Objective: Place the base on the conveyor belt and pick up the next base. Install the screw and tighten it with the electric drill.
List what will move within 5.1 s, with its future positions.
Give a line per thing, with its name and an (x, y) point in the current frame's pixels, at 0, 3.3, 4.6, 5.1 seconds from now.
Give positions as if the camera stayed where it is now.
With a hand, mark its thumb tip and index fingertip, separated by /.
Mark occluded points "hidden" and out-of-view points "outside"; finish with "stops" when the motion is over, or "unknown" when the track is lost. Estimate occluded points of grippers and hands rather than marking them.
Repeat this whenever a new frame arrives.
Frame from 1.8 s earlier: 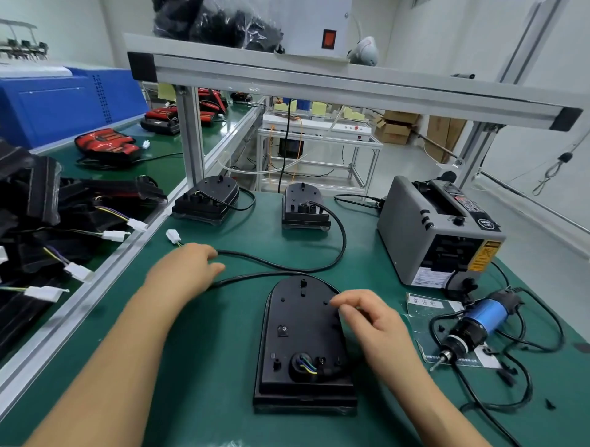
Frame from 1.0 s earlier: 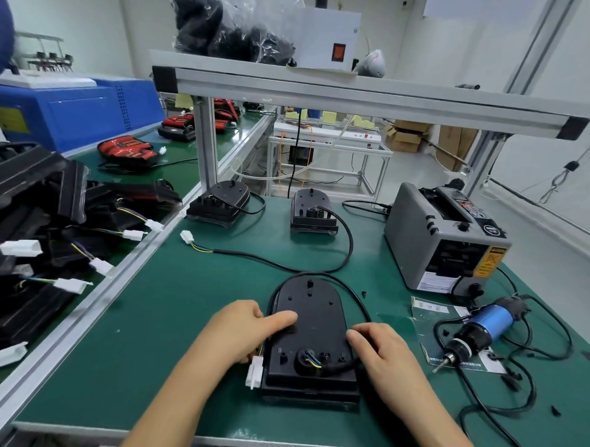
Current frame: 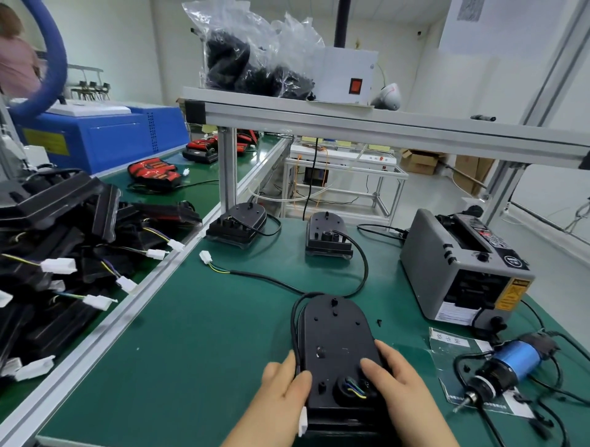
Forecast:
black lamp base with cable: (338, 364) hidden (176, 204) (176, 204)
black lamp base with cable: (328, 236) (328, 236) hidden (315, 275)

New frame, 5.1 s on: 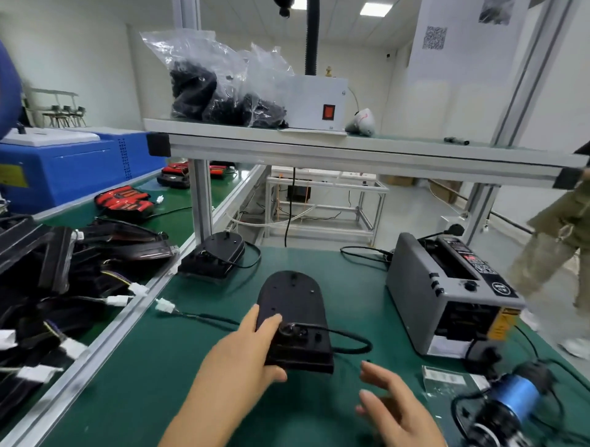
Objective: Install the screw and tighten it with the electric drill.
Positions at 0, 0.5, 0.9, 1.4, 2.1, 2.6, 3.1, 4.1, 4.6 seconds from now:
black lamp base with cable: (295, 320) (295, 391) stops
left hand: (288, 369)/(283, 307) outside/(293, 378) (299, 437)/(310, 411) (316, 428)/(312, 424) (321, 425)/(316, 425) (310, 427)/(314, 424) (316, 417)/(314, 423) (319, 407)/(322, 400) (322, 403)/(314, 410)
right hand: (354, 399)/(354, 372) (347, 387)/(341, 416) (339, 410)/(359, 439) (334, 420)/(349, 446) (450, 369)/(441, 379) (466, 357)/(483, 366) (493, 366)/(482, 362) (331, 401)/(323, 394) (330, 401)/(324, 396)

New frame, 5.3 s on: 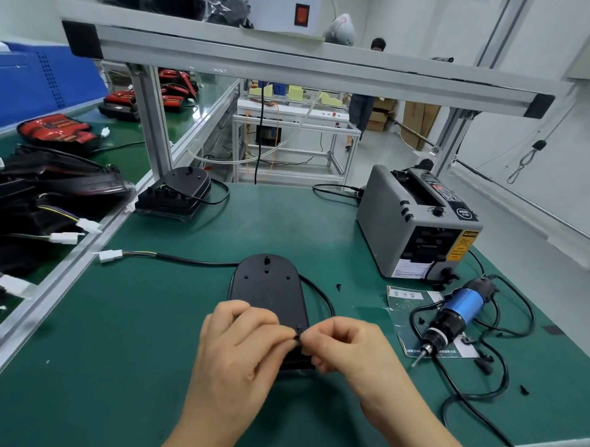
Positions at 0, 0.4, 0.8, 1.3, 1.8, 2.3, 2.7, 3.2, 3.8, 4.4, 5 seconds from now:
small black screw: (338, 287) (338, 287) (338, 287) (338, 287) (338, 287) (338, 287) (338, 287) (325, 298) (298, 319) (284, 332) (286, 332)
small black cable clamp: (298, 337) (280, 335) (280, 333) (283, 326) (285, 329) (284, 334) stops
left hand: (288, 332)/(289, 330) (275, 338)/(276, 329) (270, 337)/(274, 335) (271, 322)/(277, 332) (289, 335)/(287, 341) (281, 334)/(279, 344) stops
right hand: (296, 339)/(300, 349) (283, 345)/(287, 337) (280, 340)/(294, 348) (284, 328)/(290, 333) (281, 334)/(290, 341) (349, 277)/(347, 282) (337, 279)/(347, 283) (350, 287)/(343, 287) (296, 323)/(294, 318) (287, 340)/(281, 331) (281, 341)/(288, 330)

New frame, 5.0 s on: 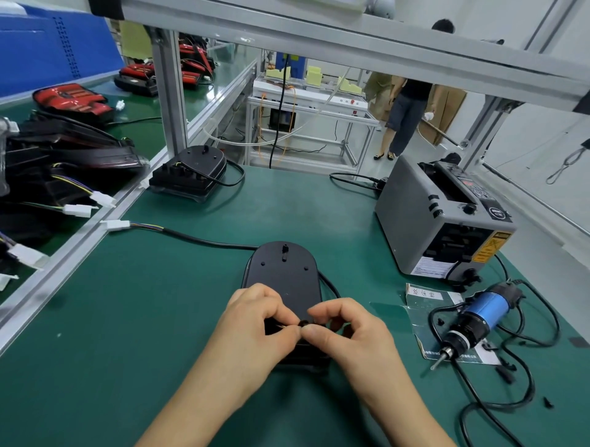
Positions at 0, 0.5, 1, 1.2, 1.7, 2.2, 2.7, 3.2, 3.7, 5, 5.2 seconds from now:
small black screw: (303, 324) (301, 323) (300, 324) (301, 322) (296, 319) (295, 319) (292, 322) (291, 322) hidden (298, 320) (298, 320)
left hand: (300, 326)/(299, 335) (297, 333)/(298, 326) (301, 333)/(302, 327) (285, 326)/(289, 327) (285, 329)/(288, 331) (285, 327)/(287, 316) (284, 327)/(286, 325) (283, 329)/(287, 330) (303, 339)/(293, 336) (295, 333)/(303, 336) (293, 335)/(301, 335)
right hand: (298, 333)/(306, 323) (298, 331)/(304, 325) (298, 328)/(310, 335) (300, 329)/(309, 331) (297, 324)/(303, 320) (296, 323)/(300, 319) (294, 327)/(298, 321) (292, 327)/(299, 317) (294, 325)/(301, 314) (481, 275)/(491, 291) (482, 299)/(507, 326)

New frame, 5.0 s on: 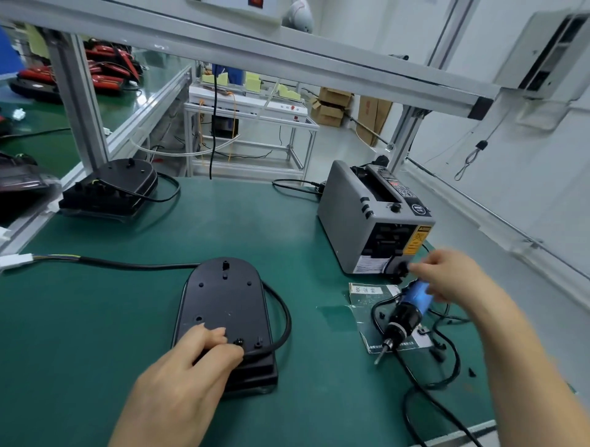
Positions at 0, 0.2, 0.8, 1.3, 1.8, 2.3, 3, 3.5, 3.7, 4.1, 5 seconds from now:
blue and black electric screwdriver: (414, 302) (415, 301) (422, 299) (454, 281) (437, 244) (381, 221) (280, 215) (269, 217) (261, 218) (246, 218) (227, 221)
right hand: (410, 267)/(419, 281) (414, 288)/(436, 309) (418, 285)/(420, 303) (461, 250)/(443, 262) (451, 205)/(429, 207) (393, 180)/(382, 179) (283, 170)/(282, 170) (277, 170)/(274, 172) (263, 170)/(260, 167) (248, 174)/(246, 172) (206, 187)/(207, 176)

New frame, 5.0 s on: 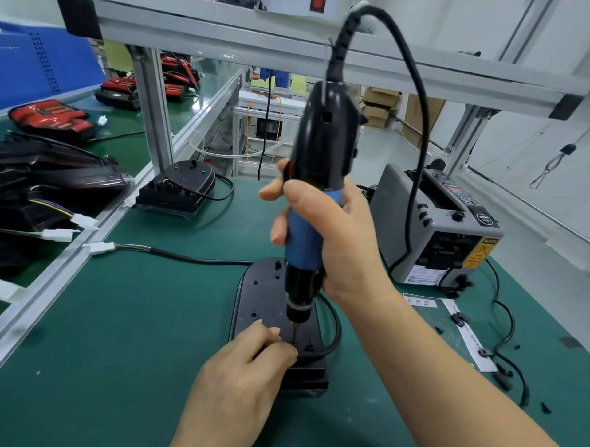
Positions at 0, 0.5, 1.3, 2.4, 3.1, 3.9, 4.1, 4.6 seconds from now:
blue and black electric screwdriver: (309, 226) (497, 250) (495, 310) (476, 318) stops
small piece of tape: hidden hidden hidden hidden hidden (439, 255) (404, 275) (276, 301)
left hand: (287, 364)/(292, 362) (289, 358)/(294, 365) (298, 349)/(301, 362) (303, 362)/(310, 374) (296, 361)/(305, 364) (299, 365)/(306, 370) (307, 360)/(306, 367) (236, 304)/(246, 281)
right hand: (282, 191)/(278, 180) (512, 209)/(478, 214) (487, 278)/(485, 299) (471, 285)/(503, 305) (455, 249)/(464, 258) (444, 255)/(444, 261) (400, 268)/(404, 276) (278, 300)/(288, 305)

